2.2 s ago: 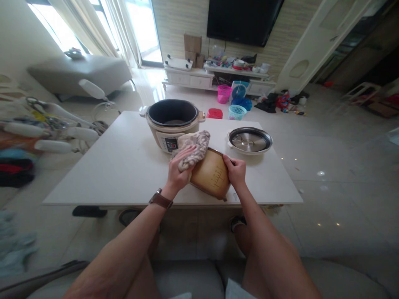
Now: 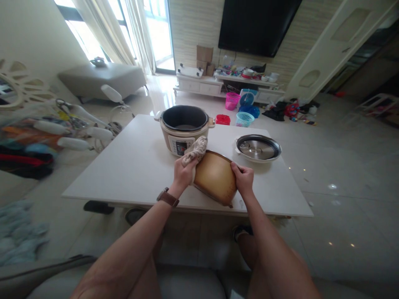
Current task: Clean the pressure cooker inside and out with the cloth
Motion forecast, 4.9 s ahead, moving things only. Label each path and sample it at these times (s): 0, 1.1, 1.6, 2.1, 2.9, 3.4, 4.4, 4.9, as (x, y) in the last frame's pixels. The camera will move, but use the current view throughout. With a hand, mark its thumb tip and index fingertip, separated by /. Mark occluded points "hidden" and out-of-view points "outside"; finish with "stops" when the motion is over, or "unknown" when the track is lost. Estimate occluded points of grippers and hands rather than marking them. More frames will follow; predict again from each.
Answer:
beige patterned cloth: (196, 151) (202, 153) (188, 155) (198, 152) (199, 154) (199, 153) (200, 152) (192, 153)

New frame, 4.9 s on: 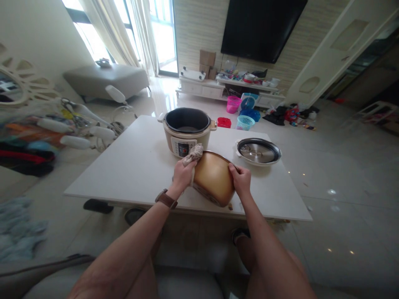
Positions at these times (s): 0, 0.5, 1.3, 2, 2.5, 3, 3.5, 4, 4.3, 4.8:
beige patterned cloth: (194, 154) (195, 157) (189, 159) (191, 161) (199, 154) (202, 157) (190, 159) (194, 156) (194, 154) (191, 158)
left hand: (196, 161)/(198, 157) (198, 162)/(200, 160) (192, 160)/(194, 161) (194, 161)/(196, 162) (201, 163)/(202, 158) (206, 168)/(209, 156) (192, 161)/(194, 162) stops

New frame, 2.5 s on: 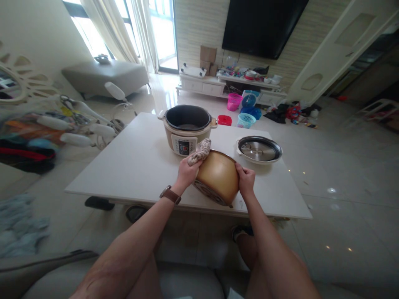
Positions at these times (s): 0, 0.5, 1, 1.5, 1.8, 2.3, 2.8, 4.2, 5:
beige patterned cloth: (199, 152) (203, 154) (191, 157) (195, 154) (195, 152) (192, 156) (201, 154) (207, 156) (205, 154)
left hand: (202, 161)/(203, 155) (207, 166)/(210, 154) (193, 159)/(195, 160) (197, 159)/(199, 157) (197, 160)/(200, 157) (196, 159)/(197, 158) (205, 167)/(209, 153) (210, 171)/(213, 157) (206, 166)/(209, 153)

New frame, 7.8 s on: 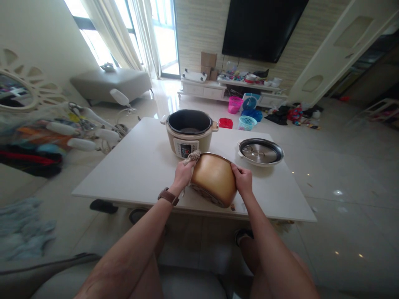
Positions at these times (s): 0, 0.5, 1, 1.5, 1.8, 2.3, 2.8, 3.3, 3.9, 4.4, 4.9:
beige patterned cloth: (193, 158) (192, 161) (203, 156) (204, 156) (200, 155) (207, 160) (193, 158) (195, 156) (205, 156) (208, 159) (193, 158)
left hand: (195, 161)/(197, 163) (197, 162)/(199, 164) (205, 167)/(206, 156) (206, 168)/(208, 158) (202, 164)/(202, 159) (209, 174)/(213, 161) (195, 162)/(197, 163) (198, 162)/(199, 159) (204, 166)/(207, 158) (206, 174)/(211, 162) (195, 161)/(197, 161)

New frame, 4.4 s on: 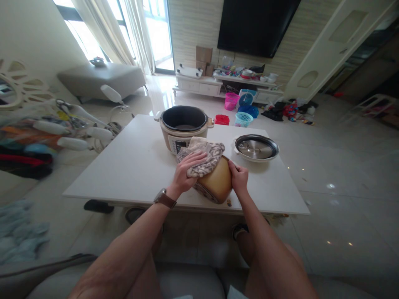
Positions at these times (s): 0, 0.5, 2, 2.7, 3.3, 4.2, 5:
beige patterned cloth: (203, 156) (188, 155) (200, 155) (199, 157) (194, 153) (198, 156) (195, 153)
left hand: (201, 171)/(207, 159) (190, 158)/(192, 159) (203, 166)/(205, 153) (204, 170)/(208, 156) (196, 163)/(199, 156) (202, 168)/(206, 155) (197, 163)/(200, 155)

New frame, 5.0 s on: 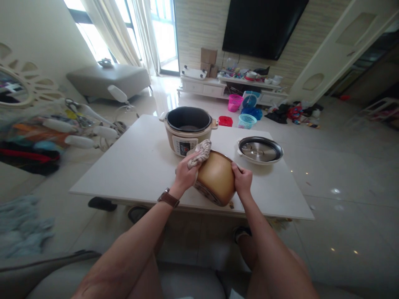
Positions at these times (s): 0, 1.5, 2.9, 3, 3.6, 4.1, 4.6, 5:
beige patterned cloth: (199, 154) (204, 157) (196, 153) (200, 154) (197, 152) (193, 155) (204, 155) (190, 157)
left hand: (200, 164)/(204, 155) (207, 172)/(213, 157) (198, 161)/(201, 158) (203, 165)/(206, 155) (198, 161)/(201, 157) (196, 159)/(198, 159) (205, 168)/(209, 154) (193, 158)/(194, 161)

